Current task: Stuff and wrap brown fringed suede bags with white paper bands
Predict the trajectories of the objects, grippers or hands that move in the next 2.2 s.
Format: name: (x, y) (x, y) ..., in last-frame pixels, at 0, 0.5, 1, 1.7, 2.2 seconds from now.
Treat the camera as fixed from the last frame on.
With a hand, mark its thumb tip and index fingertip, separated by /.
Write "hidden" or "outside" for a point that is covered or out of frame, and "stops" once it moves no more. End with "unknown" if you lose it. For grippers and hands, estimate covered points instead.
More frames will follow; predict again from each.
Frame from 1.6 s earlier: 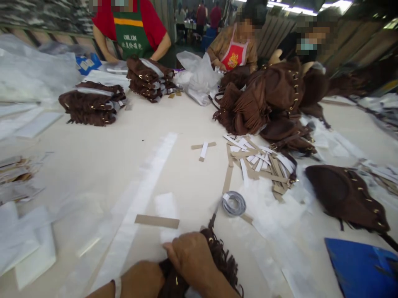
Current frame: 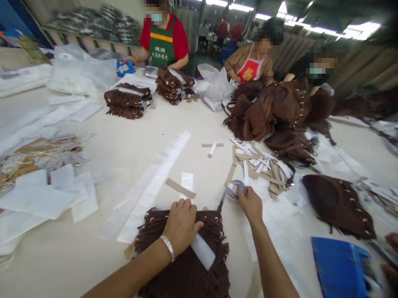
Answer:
brown fringed suede bag: (182, 258) (182, 244) (185, 232) (185, 228) (182, 259)
coiled wrapped bag strap: (235, 190) (191, 199) hidden hidden hidden
left hand: (203, 221)/(196, 216) (201, 227)/(199, 227) (200, 223)/(199, 225) (199, 216)/(199, 217) (198, 219)/(196, 219)
right hand: (239, 189)/(242, 190) (195, 198)/(197, 186) (197, 215)/(187, 217) (203, 238)/(200, 227) (197, 235)/(198, 226)

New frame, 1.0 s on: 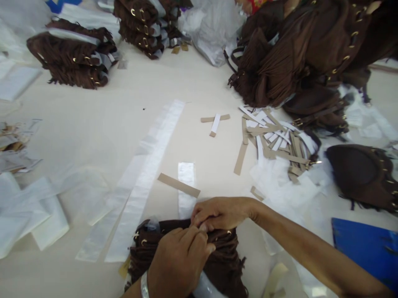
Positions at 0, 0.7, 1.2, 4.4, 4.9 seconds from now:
brown fringed suede bag: (190, 265) (189, 255) (189, 292) outside outside
left hand: (210, 245)/(209, 248) (208, 235)/(207, 235) (206, 234)/(202, 231) unknown
right hand: (204, 232)/(191, 235) (216, 262)/(209, 243) (206, 250)/(206, 236) outside outside

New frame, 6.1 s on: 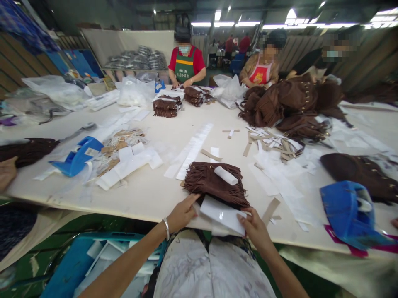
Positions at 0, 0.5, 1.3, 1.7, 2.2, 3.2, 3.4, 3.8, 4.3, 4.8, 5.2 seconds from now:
white foam stuffing pad: (223, 214) (216, 208) (227, 211) (227, 210) (227, 210) (224, 209) (224, 209) (224, 210) (218, 210) (212, 210) (212, 210)
left hand: (196, 211)/(202, 197) (200, 212)/(204, 199) (219, 216)/(222, 204) (218, 214)/(222, 204) (217, 212)/(222, 203) (220, 211)/(217, 207) (220, 213)/(217, 209) (221, 212)/(216, 211) (219, 212)/(215, 213) (211, 211)/(212, 200) (209, 210)/(210, 204)
right hand: (239, 215)/(241, 212) (234, 207)/(240, 207) (243, 203)/(238, 197) (246, 202)/(239, 199) (238, 210)/(230, 197) (230, 204)/(217, 196) (230, 203)/(217, 196) (230, 203)/(218, 196) (231, 213)/(218, 203) (235, 213)/(219, 207) (201, 187)/(195, 184)

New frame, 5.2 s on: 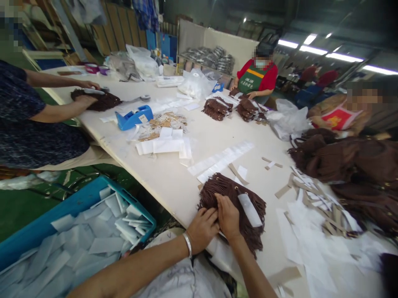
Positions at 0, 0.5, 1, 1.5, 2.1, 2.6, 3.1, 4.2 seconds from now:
left hand: (218, 229)/(221, 224) (208, 204)/(206, 200) (205, 205)/(204, 203) (205, 204)/(209, 202) (230, 200)/(237, 188) (222, 203)/(230, 190) (231, 216)/(240, 208) (228, 234)/(241, 230)
right hand: (221, 202)/(217, 195) (226, 196)/(221, 195) (224, 196)/(220, 196) (220, 198)/(217, 196) (225, 197)/(219, 195) (236, 227)/(229, 212) (238, 229)/(233, 217) (246, 267)/(241, 265)

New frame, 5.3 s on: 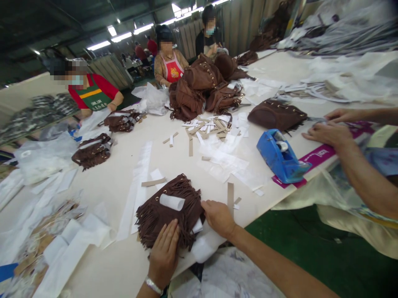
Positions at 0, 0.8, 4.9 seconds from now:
left hand: (172, 246)/(182, 229) (184, 243)/(185, 235) (204, 215)/(203, 197)
right hand: (207, 212)/(204, 211) (202, 202)/(196, 203) (207, 214)/(204, 213)

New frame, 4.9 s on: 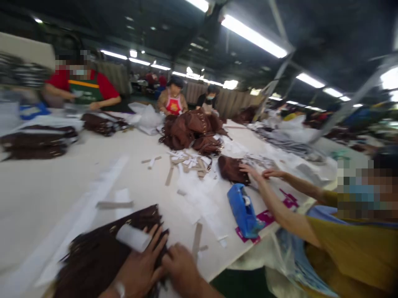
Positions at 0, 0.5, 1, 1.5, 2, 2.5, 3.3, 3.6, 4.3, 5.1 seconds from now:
brown fringed suede bag: (109, 261) (110, 268) (109, 271) (103, 275) (103, 275) (108, 268) (101, 272) (107, 270) (107, 267) (109, 264)
left hand: (163, 262)/(168, 237) (164, 274)/(164, 240) (150, 278)/(153, 251) (109, 294)/(115, 266) (111, 297)/(119, 272) (99, 285)/(94, 254) outside/(75, 297) outside/(92, 286) outside/(91, 285) outside/(90, 297)
right hand: (166, 261)/(164, 259) (172, 265)/(161, 263) (164, 257)/(159, 257) (146, 276)/(146, 261) (183, 260)/(179, 257) outside/(118, 293) outside/(117, 294) outside outside outside

